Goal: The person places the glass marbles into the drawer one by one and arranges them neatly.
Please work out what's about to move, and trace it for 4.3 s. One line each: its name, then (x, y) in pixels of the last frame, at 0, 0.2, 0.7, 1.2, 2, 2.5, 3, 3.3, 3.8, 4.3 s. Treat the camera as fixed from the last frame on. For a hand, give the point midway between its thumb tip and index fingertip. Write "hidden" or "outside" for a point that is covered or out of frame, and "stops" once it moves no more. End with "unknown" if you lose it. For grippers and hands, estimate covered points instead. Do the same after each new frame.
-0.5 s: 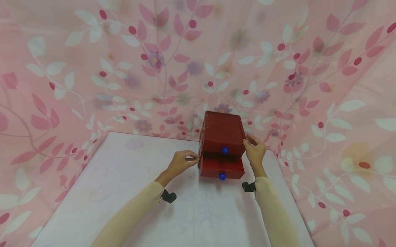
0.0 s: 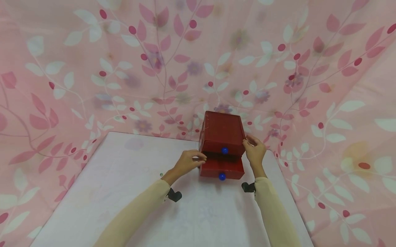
small glass marble: (205, 161) (208, 163) (214, 162) (217, 165) (220, 168) hidden hidden hidden hidden hidden
left hand: (204, 161) (207, 163) (213, 164) (217, 166) (220, 168) (220, 168) (217, 163) (210, 161) (193, 161) (172, 167)

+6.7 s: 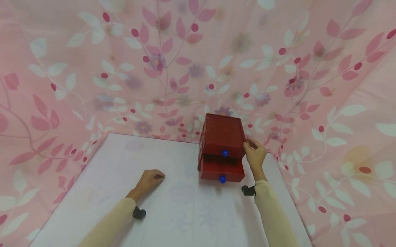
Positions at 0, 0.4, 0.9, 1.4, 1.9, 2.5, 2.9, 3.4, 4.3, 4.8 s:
small glass marble: (163, 178) (167, 173) (178, 165) (191, 161) (200, 160) (211, 163) (219, 165) (224, 168) (232, 168) hidden
left hand: (162, 179) (165, 175) (177, 166) (190, 162) (199, 161) (211, 163) (218, 166) (224, 168) (232, 169) (233, 170)

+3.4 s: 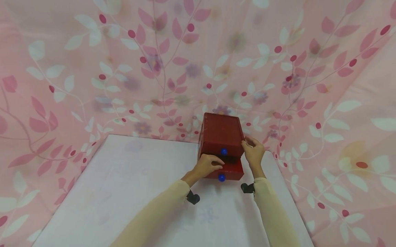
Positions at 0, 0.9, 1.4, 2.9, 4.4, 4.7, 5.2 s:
small glass marble: (222, 166) (231, 167) hidden hidden hidden hidden hidden
left hand: (222, 166) (231, 167) (232, 168) (227, 172) (222, 182) (222, 182) (221, 177)

